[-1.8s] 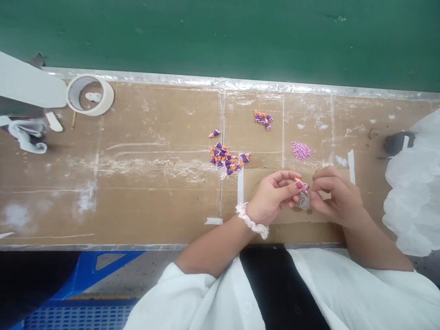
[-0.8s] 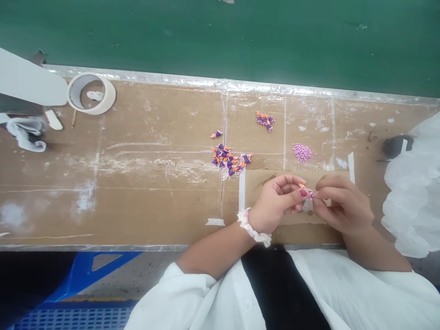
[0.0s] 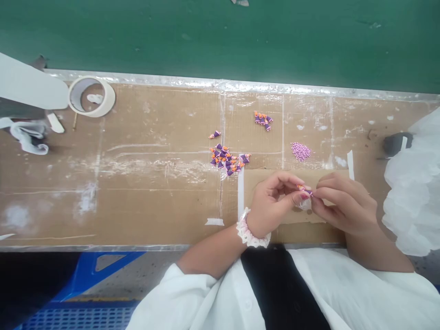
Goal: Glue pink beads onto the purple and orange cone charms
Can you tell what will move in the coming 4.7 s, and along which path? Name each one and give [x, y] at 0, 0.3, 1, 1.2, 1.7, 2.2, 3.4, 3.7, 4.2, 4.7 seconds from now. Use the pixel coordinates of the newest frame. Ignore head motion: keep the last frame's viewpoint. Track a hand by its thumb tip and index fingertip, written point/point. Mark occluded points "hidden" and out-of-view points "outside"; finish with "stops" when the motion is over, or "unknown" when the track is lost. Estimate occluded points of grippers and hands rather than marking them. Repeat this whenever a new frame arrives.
purple and orange cone charm: [306, 192] [305, 190] [302, 187] [301, 187] [302, 187] [304, 188] [304, 191] [304, 190] [302, 188] [289, 137]
left hand: [309, 195]/[301, 187] [310, 196]/[299, 187] [311, 191]/[298, 185] [311, 191]/[297, 184] [307, 188]/[299, 182] [307, 191]/[303, 183] [309, 194]/[302, 187] [310, 194]/[302, 187] [309, 191]/[301, 185] [286, 173]/[281, 167]
right hand: [311, 194]/[315, 201] [309, 194]/[313, 202] [307, 196]/[311, 206] [305, 194]/[309, 206] [307, 193]/[309, 198] [309, 197]/[308, 196] [313, 198]/[308, 199] [314, 197]/[308, 201] [305, 200]/[304, 194] [287, 146]/[289, 142]

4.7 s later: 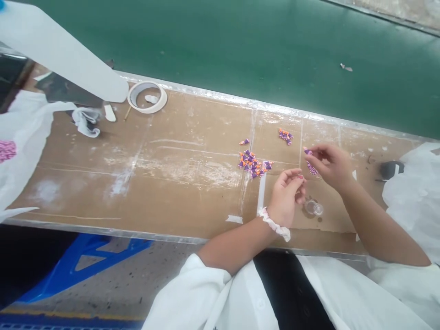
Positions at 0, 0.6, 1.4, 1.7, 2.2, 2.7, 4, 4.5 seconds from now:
purple and orange cone charm: hidden hidden [309, 172] [320, 191] [309, 182] [307, 177] [322, 193] [322, 192]
left hand: [308, 178]/[302, 174] [310, 192]/[309, 190] [302, 170]/[309, 182] [329, 191]/[323, 200] [314, 180]/[315, 187] [314, 179]/[307, 173] [326, 195]/[323, 199] [323, 197]/[325, 200]
right hand: [307, 158]/[309, 155] [273, 161]/[272, 160] [308, 172]/[307, 172] [323, 190]/[321, 189] [331, 171]/[325, 171] [325, 169]/[323, 173] [324, 197]/[328, 197] [326, 197]/[330, 200]

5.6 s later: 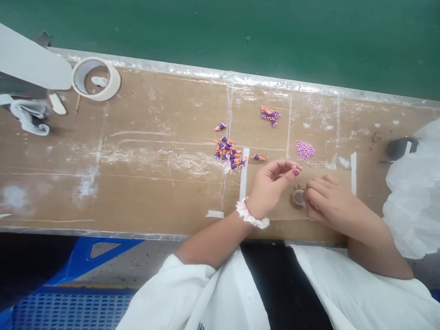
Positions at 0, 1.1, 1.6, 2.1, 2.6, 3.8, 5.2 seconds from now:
purple and orange cone charm: [296, 169] [306, 184] [307, 186] [308, 188] [307, 188] [309, 187] [264, 125]
left hand: [302, 171]/[296, 170] [315, 187]/[306, 182] [316, 189]/[307, 184] [317, 191]/[306, 187] [319, 195]/[306, 188] [313, 192]/[309, 183] [318, 195]/[312, 196]
right hand: [311, 197]/[314, 207] [319, 190]/[323, 198] [317, 191]/[320, 198] [317, 192]/[320, 200] [316, 195]/[318, 200] [312, 194]/[314, 188] [271, 151]/[272, 156]

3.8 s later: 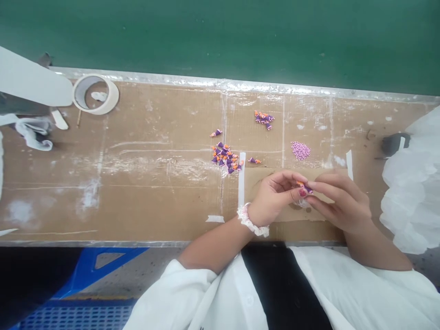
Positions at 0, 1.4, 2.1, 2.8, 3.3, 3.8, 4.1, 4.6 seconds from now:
purple and orange cone charm: [305, 187] [259, 128] stops
purple and orange cone charm: [254, 161] hidden [295, 171] [303, 180] [306, 183] [296, 177] [289, 174] [290, 175]
left hand: [308, 192]/[305, 183] [312, 195]/[309, 196] [294, 178]/[299, 191] [301, 189]/[296, 195] [299, 189]/[303, 190] [298, 178]/[298, 180] [295, 174]/[295, 175] [293, 174]/[288, 165]
right hand: [308, 193]/[308, 188] [267, 153]/[268, 158] [301, 171]/[297, 168] [308, 183]/[306, 173] [310, 188]/[317, 178] [321, 170]/[321, 167] [315, 158]/[310, 158] [318, 157]/[313, 157]

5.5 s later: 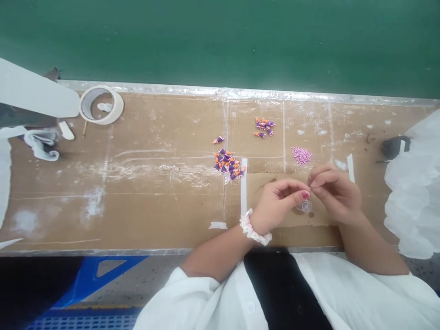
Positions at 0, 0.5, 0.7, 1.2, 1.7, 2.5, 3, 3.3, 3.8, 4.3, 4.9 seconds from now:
purple and orange cone charm: [306, 192] [306, 193] [306, 193] [307, 194] [307, 195] [307, 195] [290, 176] [290, 176] [300, 187] stops
left hand: [311, 195]/[309, 194] [310, 194]/[310, 196] [308, 194]/[309, 196] [309, 196]/[309, 201] [309, 197]/[308, 204] [309, 196]/[310, 197] [299, 179]/[288, 165] [297, 177]/[291, 173] [307, 188]/[299, 189] [311, 191]/[299, 190] [310, 192]/[298, 192]
right hand: [315, 190]/[314, 191] [312, 194]/[314, 194] [310, 195]/[311, 194] [312, 196]/[313, 202] [311, 196]/[316, 202] [318, 197]/[325, 204] [310, 204]/[314, 213] [314, 201]/[320, 210] [310, 196]/[315, 204] [309, 196]/[312, 202] [310, 198]/[312, 205]

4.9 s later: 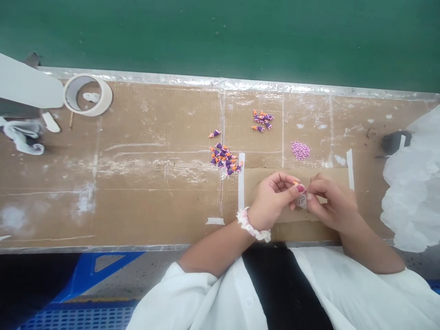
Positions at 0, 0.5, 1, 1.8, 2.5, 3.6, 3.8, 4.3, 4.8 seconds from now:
purple and orange cone charm: [300, 186] [303, 187] [299, 183] [292, 181] stops
small pink bead: [305, 190] hidden hidden [296, 184] [295, 187] [294, 182] [292, 181] [289, 181] [294, 184]
left hand: [309, 188]/[296, 187] [309, 189]/[302, 185] [305, 187]/[302, 182] [291, 180]/[289, 179] [294, 177]/[290, 184] [295, 177]/[290, 186] [294, 177]/[289, 185] [294, 175]/[288, 183] [290, 176]/[288, 177]
right hand: [308, 193]/[311, 201] [310, 195]/[313, 202] [303, 190]/[302, 188] [292, 192]/[294, 182] [299, 192]/[297, 189] [300, 188]/[298, 183] [297, 186]/[295, 181] [296, 185]/[290, 183] [292, 191]/[292, 179]

